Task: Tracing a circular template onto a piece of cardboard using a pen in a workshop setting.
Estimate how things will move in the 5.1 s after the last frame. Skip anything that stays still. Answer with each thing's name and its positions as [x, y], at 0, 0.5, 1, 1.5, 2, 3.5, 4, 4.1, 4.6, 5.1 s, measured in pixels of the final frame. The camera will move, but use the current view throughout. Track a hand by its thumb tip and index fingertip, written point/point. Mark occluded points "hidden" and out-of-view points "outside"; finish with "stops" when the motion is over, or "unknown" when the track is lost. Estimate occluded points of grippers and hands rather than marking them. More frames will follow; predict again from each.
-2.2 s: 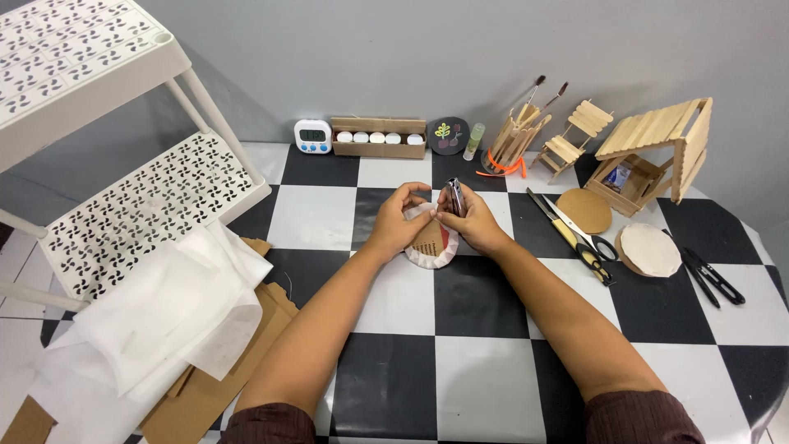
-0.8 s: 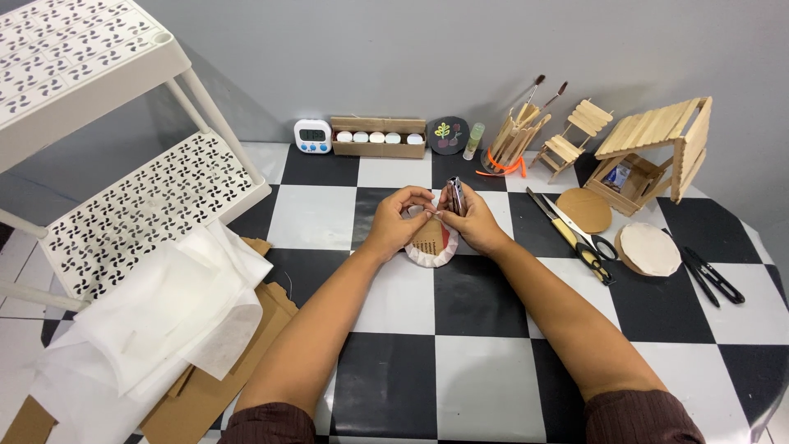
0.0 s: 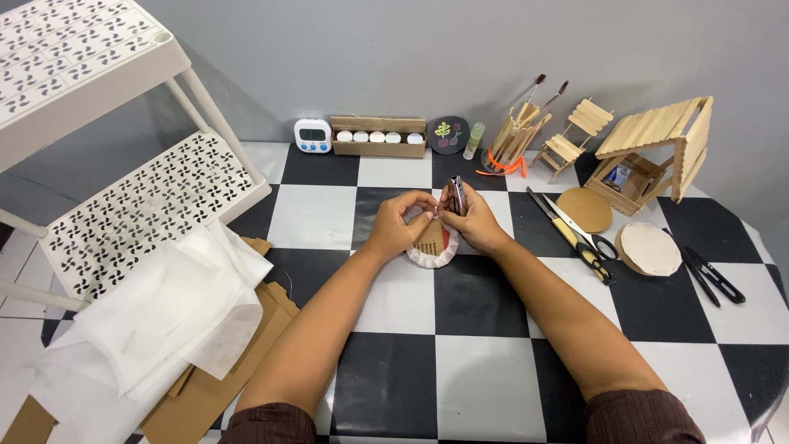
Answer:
cardboard disc wrapped in white fabric: [430, 238] [429, 238] [429, 231] [429, 228] [427, 225] [427, 222] [427, 224] stops
left hand: [434, 215]/[438, 207] [432, 219]/[436, 196] [435, 216]/[428, 182] [430, 214]/[425, 184] [427, 213]/[423, 184] [427, 209]/[423, 185] [429, 211]/[424, 185] [431, 213]/[426, 187] [436, 214]/[429, 187] [438, 215]/[432, 190]
right hand: [436, 215]/[440, 198] [436, 212]/[442, 198] [434, 208]/[445, 197] [440, 202]/[451, 196] [456, 192]/[454, 186] [455, 200]/[458, 177] [458, 186]/[458, 174] [452, 189]/[450, 178] [445, 195]/[445, 182] [446, 194]/[446, 182]

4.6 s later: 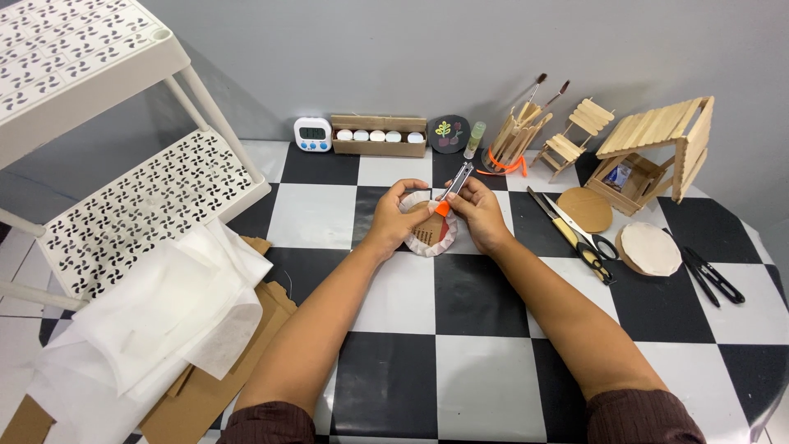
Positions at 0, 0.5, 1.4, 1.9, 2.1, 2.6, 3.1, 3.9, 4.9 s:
metal stapler with orange tip: [455, 189] [456, 189] [450, 190] [471, 185] [471, 191] [468, 189] [463, 192] stops
left hand: [437, 213]/[429, 186] [439, 215]/[432, 189] [446, 224]/[440, 202] [443, 231]/[435, 191] [445, 234]/[439, 194] [434, 207]/[428, 193] [439, 213]/[432, 200] [437, 218]/[437, 206] [433, 216]/[432, 194]
right hand: [446, 194]/[445, 182] [446, 193]/[446, 181] [442, 201]/[443, 185] [467, 184]/[463, 171] [461, 185]/[464, 180] [442, 202]/[457, 187] [436, 207]/[449, 192] [435, 212]/[447, 194] [436, 212]/[443, 198]

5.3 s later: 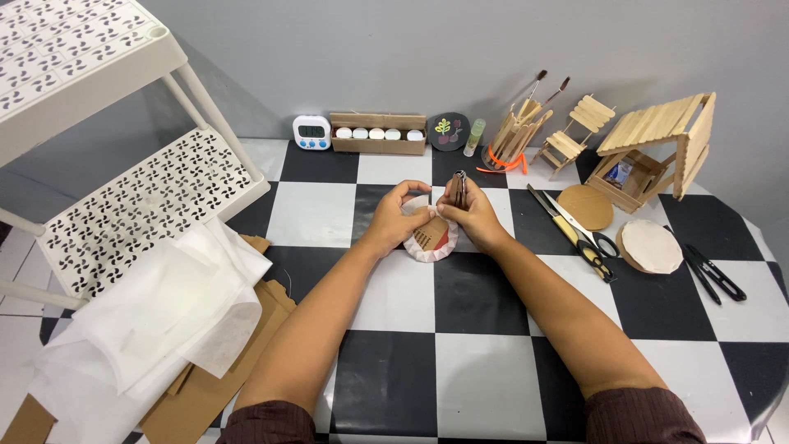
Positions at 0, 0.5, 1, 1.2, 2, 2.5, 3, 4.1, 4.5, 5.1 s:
cardboard disc wrapped in white fabric: [429, 233] [429, 227] [428, 230] [428, 229] [428, 231] [427, 234] [422, 218] [419, 214] [421, 216] [425, 219]
metal stapler with orange tip: [457, 191] [460, 191] [458, 193] [458, 193] [457, 193] [457, 193] [466, 194] [472, 182] [464, 187] [458, 191]
left hand: [434, 217]/[431, 191] [425, 204]/[424, 183] [428, 205]/[428, 185] [429, 207]/[430, 187] [431, 211]/[434, 195] [432, 216]/[430, 187] [434, 212]/[428, 182] [428, 211]/[426, 197] [436, 213]/[432, 199] [440, 215]/[437, 201]
right hand: [437, 208]/[445, 194] [438, 208]/[446, 193] [437, 210]/[445, 195] [436, 210]/[445, 195] [437, 212]/[445, 196] [433, 212]/[443, 194] [437, 201]/[454, 191] [471, 174]/[475, 170] [459, 178]/[464, 173] [451, 182]/[459, 177]

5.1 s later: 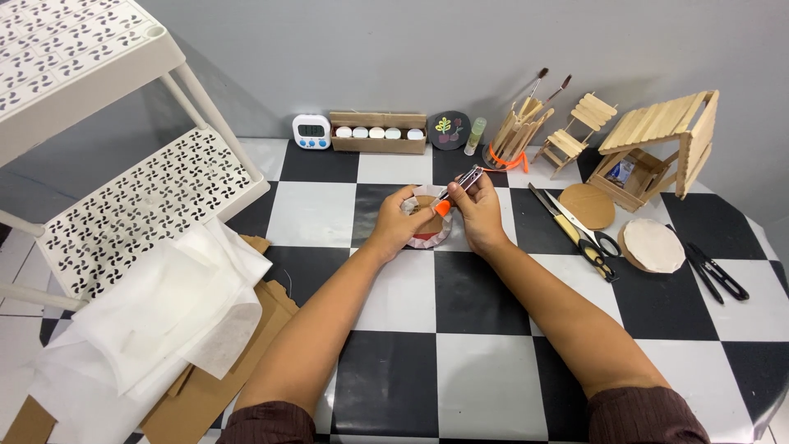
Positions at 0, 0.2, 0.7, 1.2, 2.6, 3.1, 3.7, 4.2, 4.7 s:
left hand: [441, 214]/[437, 200] [440, 214]/[437, 204] [448, 221]/[439, 200] [452, 228]/[442, 200] [441, 213]/[432, 196] [436, 207]/[436, 194] [442, 219]/[440, 193] [442, 219]/[436, 188] [435, 210]/[429, 193]
right hand: [452, 181]/[460, 176] [452, 181]/[461, 175] [454, 182]/[465, 175] [452, 183]/[465, 175] [437, 205]/[454, 189] [452, 186]/[453, 183] [439, 203]/[443, 191] [437, 209]/[442, 193] [434, 208]/[442, 194]

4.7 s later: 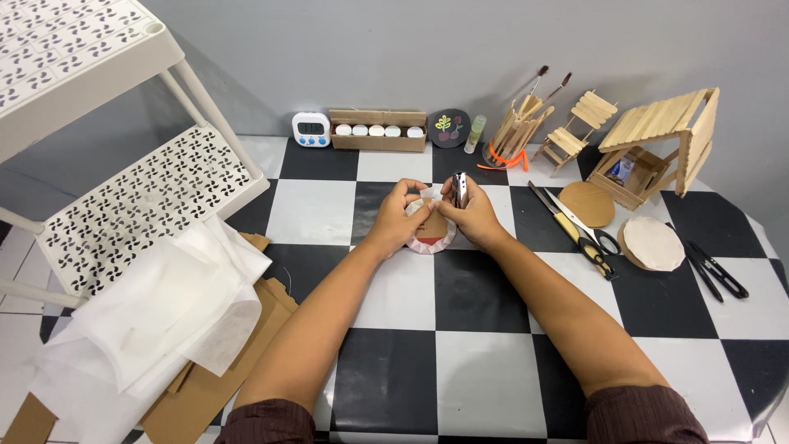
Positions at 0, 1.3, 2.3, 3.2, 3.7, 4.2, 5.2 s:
left hand: [435, 208]/[429, 192] [437, 217]/[436, 196] [435, 204]/[435, 197] [427, 204]/[430, 193] [432, 202]/[429, 187] [432, 206]/[430, 203] [440, 214]/[437, 210]
right hand: [434, 206]/[442, 193] [444, 195]/[446, 190] [439, 201]/[441, 199] [433, 203]/[436, 204] [436, 197]/[437, 198] [439, 199]/[439, 200] [467, 174]/[452, 184]

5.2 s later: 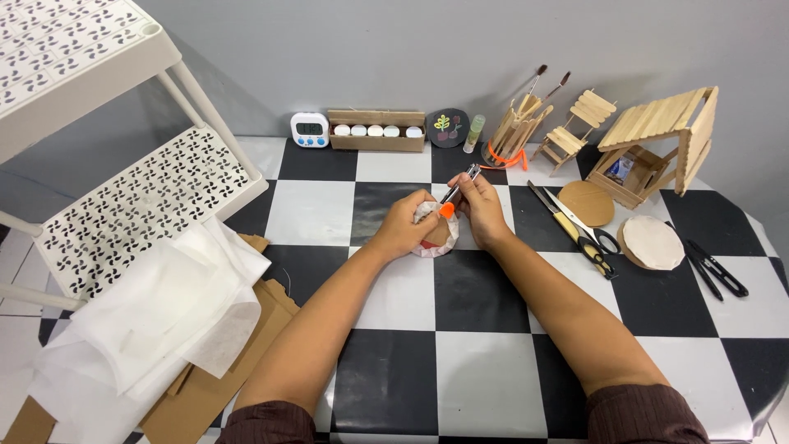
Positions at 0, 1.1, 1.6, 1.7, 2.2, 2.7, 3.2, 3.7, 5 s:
cardboard disc wrapped in white fabric: [433, 229] [436, 232] [437, 232] [437, 231] [435, 232] [437, 231] [438, 186] [429, 192] [439, 187]
metal stapler with orange tip: [460, 190] [461, 191] [461, 192] [462, 190] [457, 191] [480, 173] [469, 176] [463, 182] hidden
left hand: [440, 214]/[436, 210] [438, 216]/[439, 212] [437, 219]/[437, 209] [437, 222]/[435, 201] [448, 217]/[441, 212] [436, 218]/[436, 190] [421, 197]/[419, 193] [411, 205]/[420, 184] [420, 193]/[420, 188]
right hand: [466, 174]/[452, 184] [462, 174]/[450, 185] [461, 175]/[451, 186] [462, 174]/[453, 185] [456, 177]/[447, 186] [487, 160]/[478, 158] [463, 181]/[463, 166] [476, 173]/[466, 170] [448, 192]/[446, 189]

